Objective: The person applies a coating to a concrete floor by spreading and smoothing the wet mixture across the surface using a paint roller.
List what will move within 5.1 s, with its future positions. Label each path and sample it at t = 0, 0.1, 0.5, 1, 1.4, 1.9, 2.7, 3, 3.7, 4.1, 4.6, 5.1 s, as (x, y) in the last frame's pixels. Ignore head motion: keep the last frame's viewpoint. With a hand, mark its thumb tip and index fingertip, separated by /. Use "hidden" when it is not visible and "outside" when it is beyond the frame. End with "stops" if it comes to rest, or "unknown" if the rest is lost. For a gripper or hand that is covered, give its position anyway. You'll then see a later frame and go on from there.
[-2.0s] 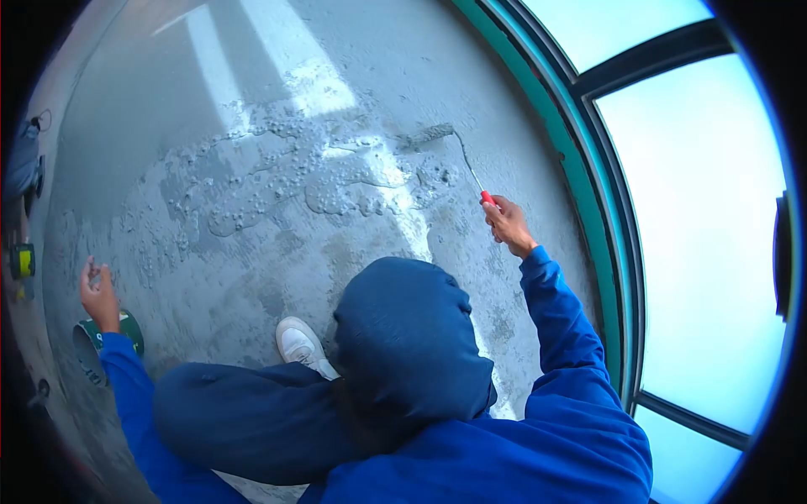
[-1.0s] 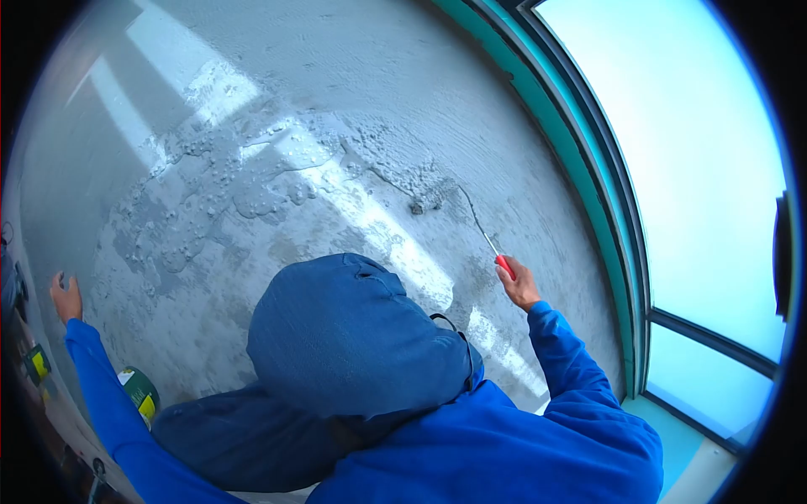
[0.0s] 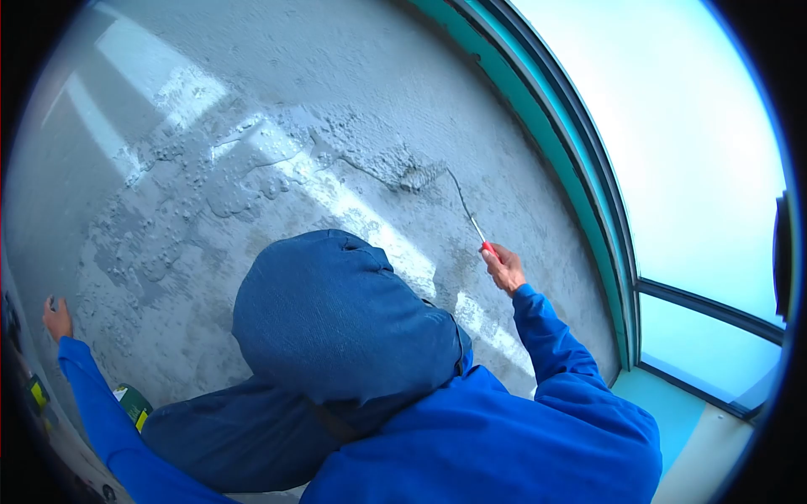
paint roller with red handle: (462, 199) (460, 193) (481, 221) (410, 134) (447, 177) (462, 197) (454, 153) (504, 199) (352, 72) (385, 109) (502, 203) (438, 125)
left hand: (58, 300)/(50, 298) (58, 297)/(49, 295) (58, 305)/(49, 303) (55, 307)/(46, 305) (56, 309)/(47, 310) (56, 307)/(47, 306) (55, 313)/(46, 314) (55, 306)/(46, 306) (54, 320)/(45, 321) (57, 316)/(48, 318) (55, 308)/(46, 309) (51, 320)/(42, 320)
right hand: (484, 255)/(482, 255) (482, 247)/(480, 247) (507, 268)/(507, 262) (448, 176)/(451, 169) (482, 219)/(484, 210) (495, 238)/(497, 230) (490, 198)/(494, 191) (532, 240)/(535, 235) (386, 110)/(391, 108) (423, 149)/(429, 143) (528, 243)/(531, 238) (473, 165)/(476, 160)

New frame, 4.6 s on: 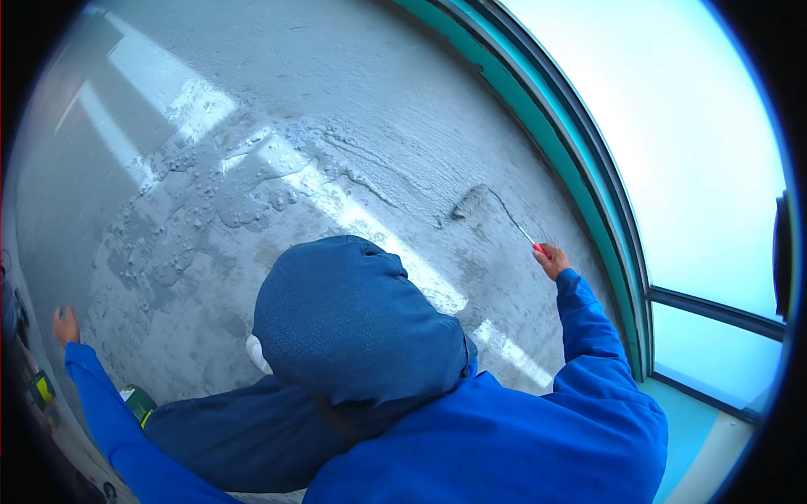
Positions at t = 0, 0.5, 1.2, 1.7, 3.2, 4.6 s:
paint roller with red handle: (508, 213) (442, 136) (391, 121) (510, 229) (353, 117) (253, 62)
left hand: (66, 306)/(57, 306) (61, 317)/(52, 317) (63, 329)/(55, 331) (63, 303)/(55, 304) (73, 318)/(65, 319) (79, 324)/(73, 329)
right hand: (535, 253)/(538, 248) (477, 176)/(481, 171) (431, 156)/(438, 150) (536, 267)/(540, 261) (388, 149)/(397, 145) (281, 78)/(296, 74)

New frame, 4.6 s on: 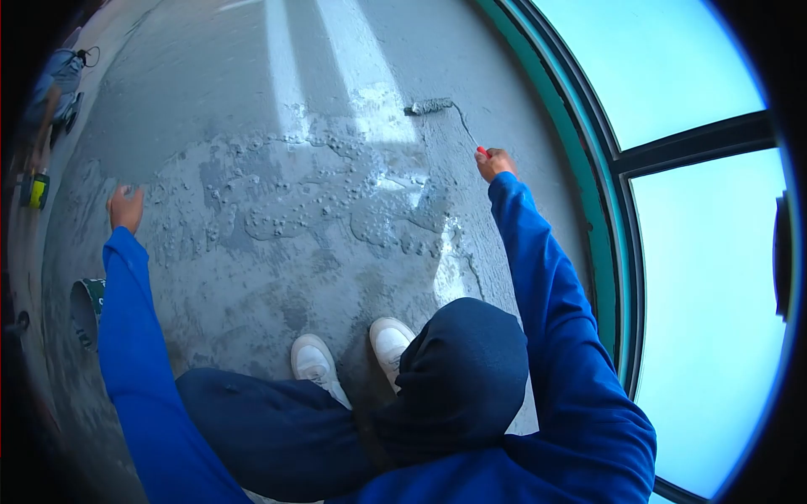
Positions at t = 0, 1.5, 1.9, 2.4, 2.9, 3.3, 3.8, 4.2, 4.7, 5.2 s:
paint roller with red handle: (463, 122) (497, 166) (500, 212) (447, 105) (474, 163) (463, 153) (439, 92) (498, 181) (490, 154) (456, 97)
left hand: (137, 190)/(124, 187) (135, 187)/(124, 182) (149, 179)/(138, 174) (145, 193)/(134, 188) (151, 185)/(141, 180) (159, 180)/(149, 175) (151, 194)/(140, 190) (155, 178)/(144, 172) (148, 185)/(138, 178) (143, 198)/(132, 193)
right hand: (477, 154)/(484, 157) (503, 203)/(508, 206) (518, 257)/(521, 256) (459, 136)/(466, 140) (488, 203)/(494, 204) (476, 191)/(483, 193) (453, 122)/(462, 126) (512, 226)/(518, 226) (504, 194)/(508, 196) (470, 126)/(477, 130)

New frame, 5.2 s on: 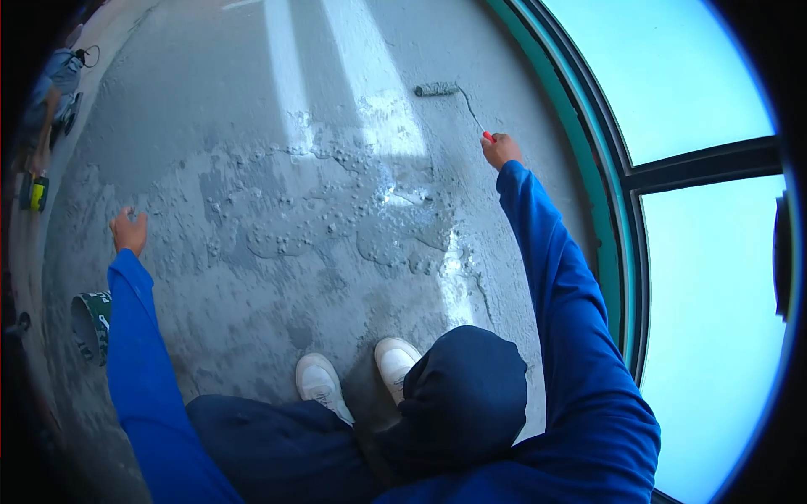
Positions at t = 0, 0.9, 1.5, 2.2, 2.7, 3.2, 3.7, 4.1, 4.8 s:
paint roller with red handle: (469, 108) (544, 367) (550, 300) (480, 100) (542, 215) (559, 363) (539, 311) (494, 172) (470, 164)
left hand: (141, 214)/(129, 208) (148, 184)/(136, 176) (138, 186)/(129, 177) (125, 225)/(114, 219) (127, 200)/(117, 192) (137, 180)/(126, 173) (141, 185)/(130, 177) (148, 199)/(137, 191) (149, 200)/(140, 190)
right hand: (484, 141)/(490, 145) (545, 409)/(550, 405) (552, 344)/(556, 342) (492, 126)/(497, 131) (555, 256)/(558, 252) (557, 404)/(562, 400) (542, 361)/(546, 354) (503, 220)/(508, 219) (486, 212)/(491, 211)

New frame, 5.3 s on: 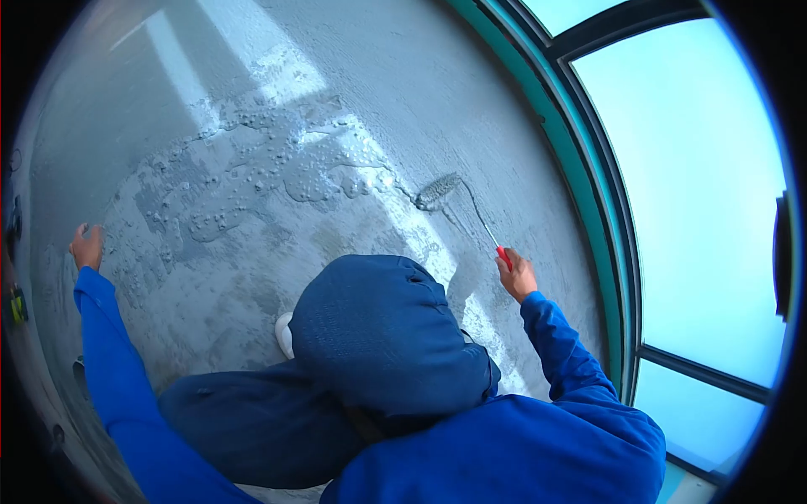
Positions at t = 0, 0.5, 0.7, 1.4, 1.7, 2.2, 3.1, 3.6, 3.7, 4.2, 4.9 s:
paint roller with red handle: (477, 209) (485, 236) (439, 184) (310, 51) (300, 46) (384, 127) (484, 198) (341, 61) (315, 45) (304, 51) (265, 36)
left hand: (94, 226)/(82, 224) (90, 234)/(80, 231) (89, 239)/(78, 236) (100, 242)/(92, 242) (101, 244)/(91, 244) (97, 227)/(87, 225) (93, 228)/(82, 224) (104, 236)/(96, 235) (108, 238)/(100, 238) (110, 233)/(101, 232) (104, 236)/(96, 236)
right hand: (499, 260)/(504, 252) (510, 285)/(513, 278) (470, 233)/(474, 225) (336, 72)/(348, 73) (324, 67)/(335, 66) (418, 173)/(425, 169) (510, 244)/(514, 236) (378, 91)/(384, 87) (354, 69)/(361, 68) (332, 78)/(341, 75) (285, 61)/(291, 67)

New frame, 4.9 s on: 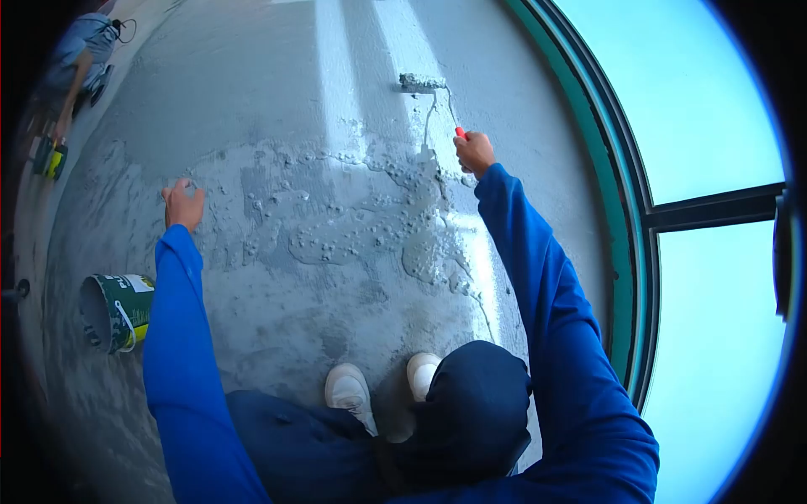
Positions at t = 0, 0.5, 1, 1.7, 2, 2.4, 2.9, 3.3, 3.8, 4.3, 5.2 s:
paint roller with red handle: (450, 105) (469, 191) (452, 125) (459, 175) (487, 241) (489, 260) (461, 191) (434, 180) (434, 190) (421, 99) (416, 93)
left hand: (198, 190)/(186, 181) (200, 183)/(189, 174) (204, 183)/(191, 174) (204, 183)/(193, 174) (201, 175)/(190, 165) (197, 176)/(185, 165) (202, 173)/(191, 162) (180, 196)/(168, 186) (198, 177)/(185, 168) (191, 192)/(180, 185) (197, 196)/(185, 188)
right hand: (458, 141)/(458, 149) (477, 244)/(482, 241) (461, 166)/(465, 172) (470, 228)/(475, 226) (504, 293)/(507, 291) (498, 317)/(503, 308) (474, 248)/(478, 249) (448, 231)/(453, 229) (449, 240)/(454, 238) (429, 134)/(434, 138) (426, 129)/(432, 135)

